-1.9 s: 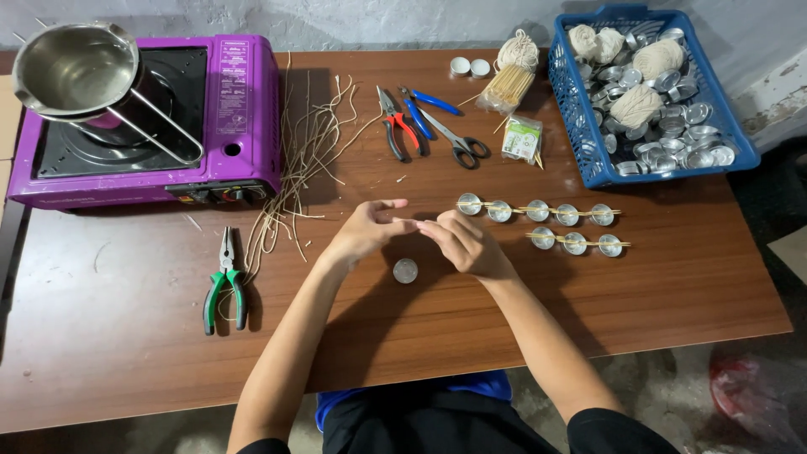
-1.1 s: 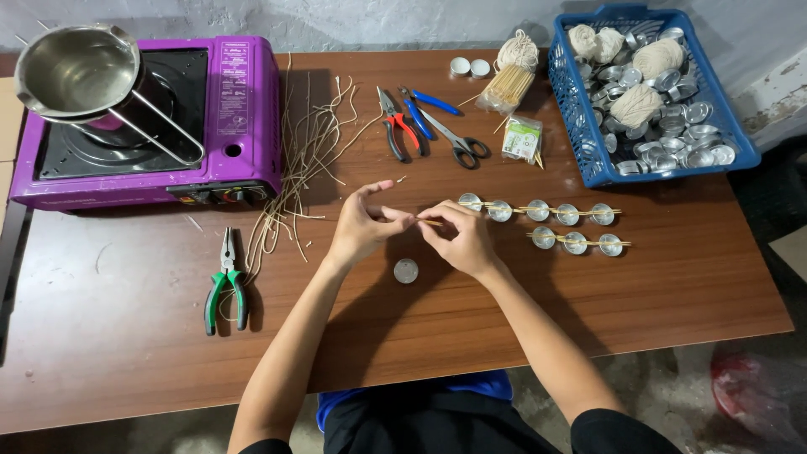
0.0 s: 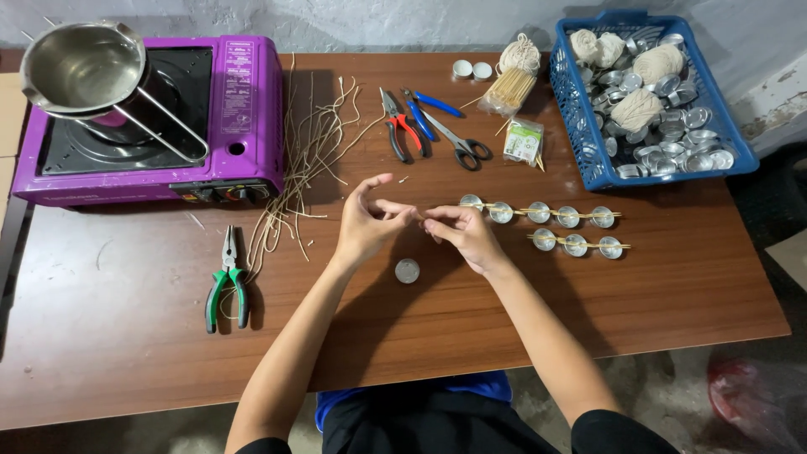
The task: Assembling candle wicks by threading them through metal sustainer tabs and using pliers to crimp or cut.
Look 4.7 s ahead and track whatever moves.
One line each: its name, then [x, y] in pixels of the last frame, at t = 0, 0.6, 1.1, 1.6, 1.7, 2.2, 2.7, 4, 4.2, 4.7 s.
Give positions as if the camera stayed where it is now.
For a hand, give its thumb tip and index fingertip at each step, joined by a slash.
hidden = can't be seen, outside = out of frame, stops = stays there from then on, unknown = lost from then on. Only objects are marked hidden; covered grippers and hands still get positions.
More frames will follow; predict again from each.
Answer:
small wooden wick-holder stick: [420, 217] [420, 214] [420, 222] [425, 226] [426, 226] [425, 224] [414, 219] [392, 187] [395, 186] [388, 184]
left hand: [416, 215]/[397, 177] [417, 213]/[401, 186] [417, 230]/[411, 203] [420, 232]/[417, 212] [419, 232]/[417, 214] [420, 230]/[419, 221] [413, 217]/[412, 207] [394, 192]/[397, 184] [392, 191]/[390, 175] [389, 186]/[388, 183]
right hand: [422, 224]/[418, 213] [422, 222]/[422, 210] [426, 229]/[417, 222] [429, 230]/[418, 223] [429, 229]/[419, 224] [429, 229]/[419, 224] [415, 227]/[417, 221] [422, 145]/[425, 141] [395, 140]/[411, 138] [402, 139]/[416, 144]

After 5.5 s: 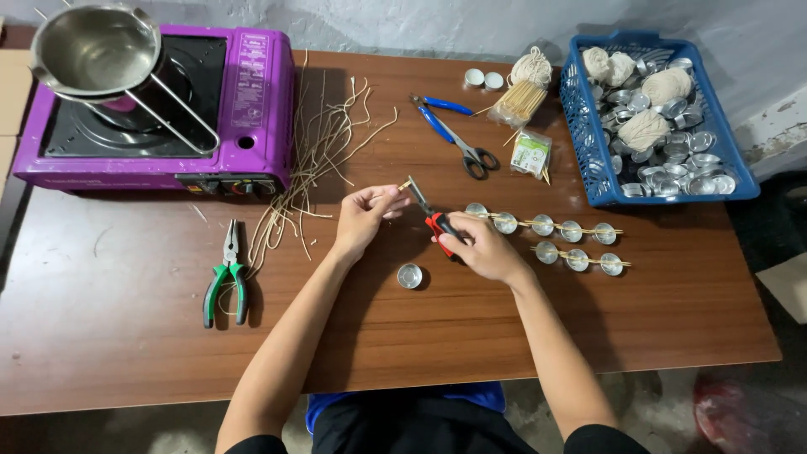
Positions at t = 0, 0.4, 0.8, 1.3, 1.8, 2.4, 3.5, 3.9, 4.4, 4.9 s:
right hand: [439, 237]/[454, 248] [434, 240]/[452, 248] [431, 233]/[444, 247] [427, 234]/[434, 246] [428, 235]/[434, 248] [428, 233]/[437, 249] [429, 236]/[430, 247] [424, 236]/[431, 250] [429, 242]/[434, 248] [427, 240]/[428, 245]

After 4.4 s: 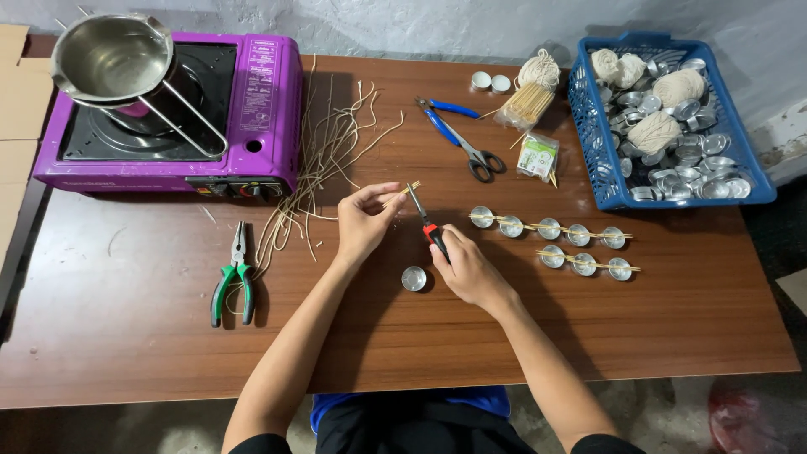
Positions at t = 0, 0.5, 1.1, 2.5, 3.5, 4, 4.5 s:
red-handled pliers: [430, 228] [431, 228] [428, 230] [430, 229] [430, 226] [438, 217] [428, 139]
small wooden wick-holder stick: [406, 189] [403, 191] [406, 192] [408, 191] [409, 190] [378, 177] [369, 181]
left hand: [409, 198]/[400, 185] [409, 196]/[399, 184] [402, 191]/[398, 183] [406, 191]/[403, 184] [406, 192]/[402, 184] [371, 178]/[374, 173] [368, 175]/[369, 164]
right hand: [433, 244]/[438, 251] [431, 242]/[432, 248] [426, 244]/[435, 251] [430, 244]/[436, 251] [430, 242]/[436, 247] [434, 239]/[442, 238] [421, 152]/[442, 150]

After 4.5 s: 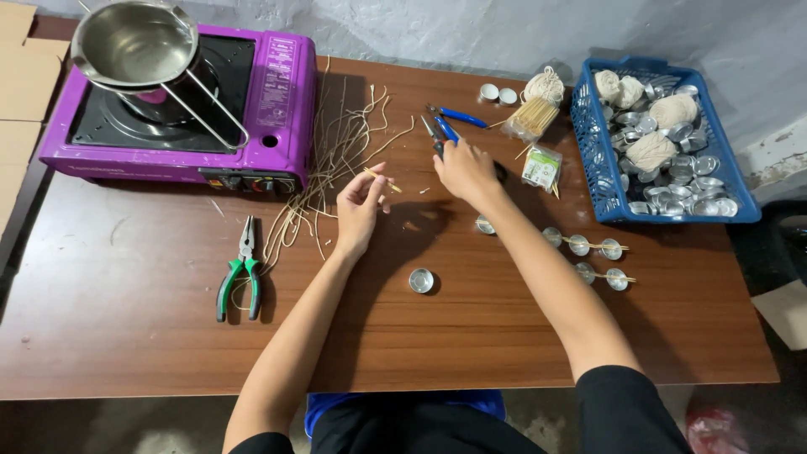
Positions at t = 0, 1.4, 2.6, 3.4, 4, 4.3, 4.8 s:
black-handled scissors: [497, 169] [497, 169] [487, 150] [388, 220] [375, 223] stops
small wooden wick-holder stick: [383, 180] [438, 232] [426, 232] stops
length of waxed wick string: hidden [342, 216] [357, 193] [361, 193] [360, 199] stops
left hand: [382, 175]/[383, 164] [347, 230]/[342, 214] [354, 194]/[358, 185] [359, 196]/[341, 183] [361, 206]/[346, 185] stops
right hand: [432, 156]/[451, 155] [434, 237]/[430, 233] [491, 174]/[496, 162] [385, 249]/[386, 245] [369, 252]/[376, 251] stops

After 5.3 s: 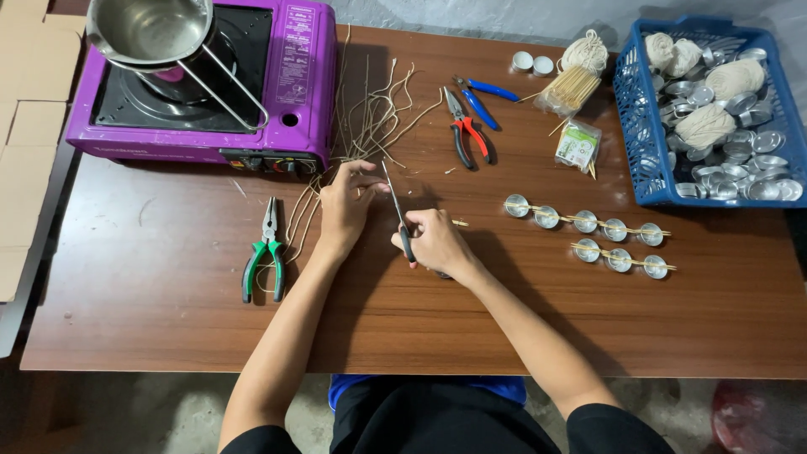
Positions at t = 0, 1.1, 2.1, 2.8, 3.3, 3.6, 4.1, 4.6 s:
black-handled scissors: [401, 219] [533, 134] [539, 141] stops
small wooden wick-holder stick: [459, 223] [459, 223] [459, 217] [471, 208] stops
length of waxed wick string: [382, 184] [371, 199] [389, 173] [375, 203] stops
left hand: [390, 186]/[373, 166] [384, 168]/[380, 164] [412, 167]/[413, 158] [449, 203]/[448, 191] [451, 208]/[449, 194] [449, 207]/[448, 193] [449, 211]/[452, 199] [448, 213]/[453, 202]
right hand: [399, 241]/[402, 247] [538, 162]/[539, 155] [458, 221]/[456, 209] [459, 212]/[461, 204] stops

